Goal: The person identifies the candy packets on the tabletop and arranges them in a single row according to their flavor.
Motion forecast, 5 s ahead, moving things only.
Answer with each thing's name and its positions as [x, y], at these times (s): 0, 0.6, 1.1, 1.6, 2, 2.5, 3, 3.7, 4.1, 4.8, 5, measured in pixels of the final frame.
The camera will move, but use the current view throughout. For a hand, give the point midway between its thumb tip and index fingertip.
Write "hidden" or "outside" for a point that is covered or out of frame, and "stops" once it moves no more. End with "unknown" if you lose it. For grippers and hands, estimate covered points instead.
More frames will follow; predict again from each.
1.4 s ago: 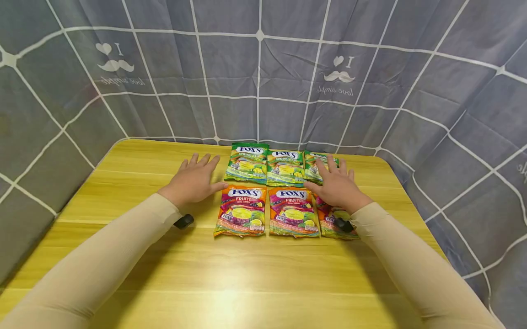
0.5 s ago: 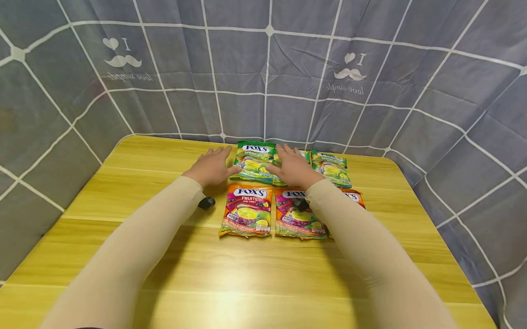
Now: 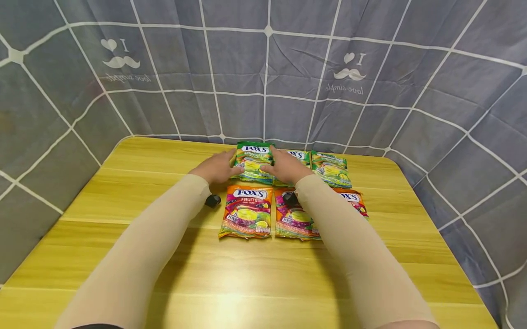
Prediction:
orange Fox's Fruits candy packet: [247, 212] [247, 212] [247, 212] [247, 212] [247, 212] [234, 196] [179, 191] [144, 198] stops
left hand: [237, 159] [239, 162] [240, 172] [236, 204] [235, 208] [220, 193] [169, 184] [134, 191] [131, 194] stops
right hand: [262, 157] [259, 162] [258, 179] [259, 209] [256, 210] [242, 194] [188, 189] [154, 195] [151, 195] unknown

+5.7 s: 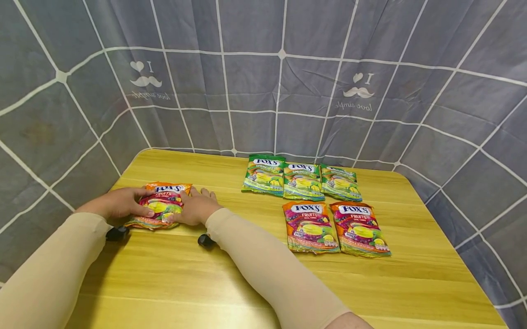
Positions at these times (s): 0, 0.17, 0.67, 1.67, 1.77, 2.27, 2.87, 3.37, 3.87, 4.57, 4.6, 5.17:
orange Fox's Fruits candy packet: [311, 228] [311, 228] [311, 228] [311, 228] [311, 228] [311, 228] [311, 228] [313, 226] [313, 227] [303, 220] [303, 220] [281, 213]
left hand: [151, 202] [151, 202] [151, 203] [170, 184] [182, 179] [249, 195] [292, 218] [294, 225] [297, 226] [291, 221] [290, 221] [271, 213]

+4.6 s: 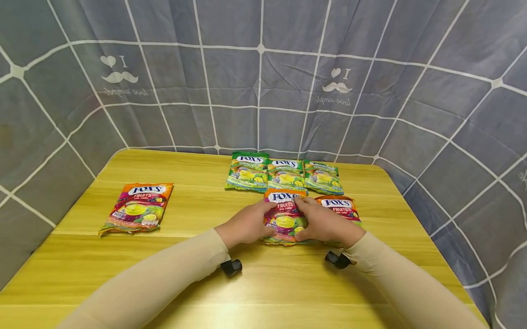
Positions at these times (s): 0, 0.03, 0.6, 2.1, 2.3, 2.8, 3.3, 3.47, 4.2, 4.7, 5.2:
orange Fox's Fruits candy packet: [285, 217] [285, 217] [263, 210] [199, 203] [196, 204] [190, 206] stops
left hand: [275, 218] [274, 218] [255, 210] [194, 203] [189, 203] [183, 205] [182, 207] stops
right hand: [291, 217] [290, 216] [271, 207] [208, 201] [204, 202] [199, 205] [201, 209] stops

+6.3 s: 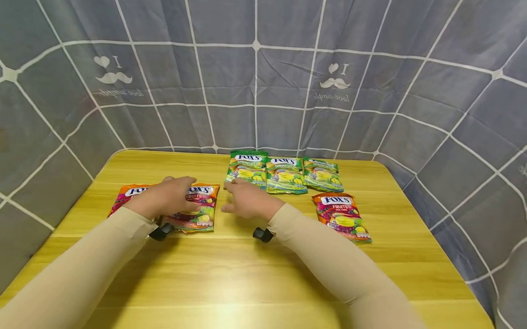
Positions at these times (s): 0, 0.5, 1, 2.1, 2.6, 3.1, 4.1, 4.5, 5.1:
orange-red Fox's Fruits candy packet: [341, 218] [341, 218] [341, 218] [342, 218] [343, 219] [323, 210] [246, 203] [239, 205] [237, 208]
left hand: [197, 195] [252, 188] [303, 206] [328, 219] [328, 219] [310, 207] [236, 198] [229, 202] [226, 207]
right hand: [220, 196] [275, 187] [324, 200] [345, 217] [343, 216] [325, 208] [252, 200] [244, 203] [245, 205]

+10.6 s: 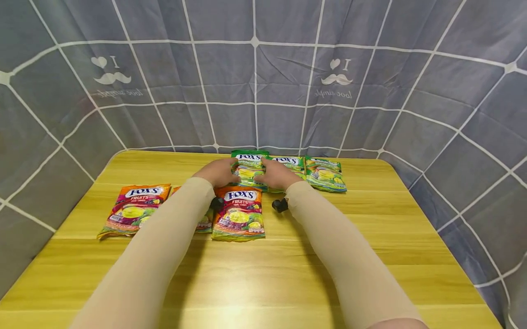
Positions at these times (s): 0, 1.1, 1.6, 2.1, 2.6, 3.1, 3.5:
green Fox's candy packet: [249, 169] [248, 164] [257, 151] [276, 170] [287, 198] [287, 213] [288, 214]
left hand: [237, 169] [238, 163] [245, 146] [263, 162] [273, 190] [274, 205] [274, 212]
right hand: [254, 168] [254, 164] [264, 149] [285, 169] [295, 196] [296, 208] [295, 212]

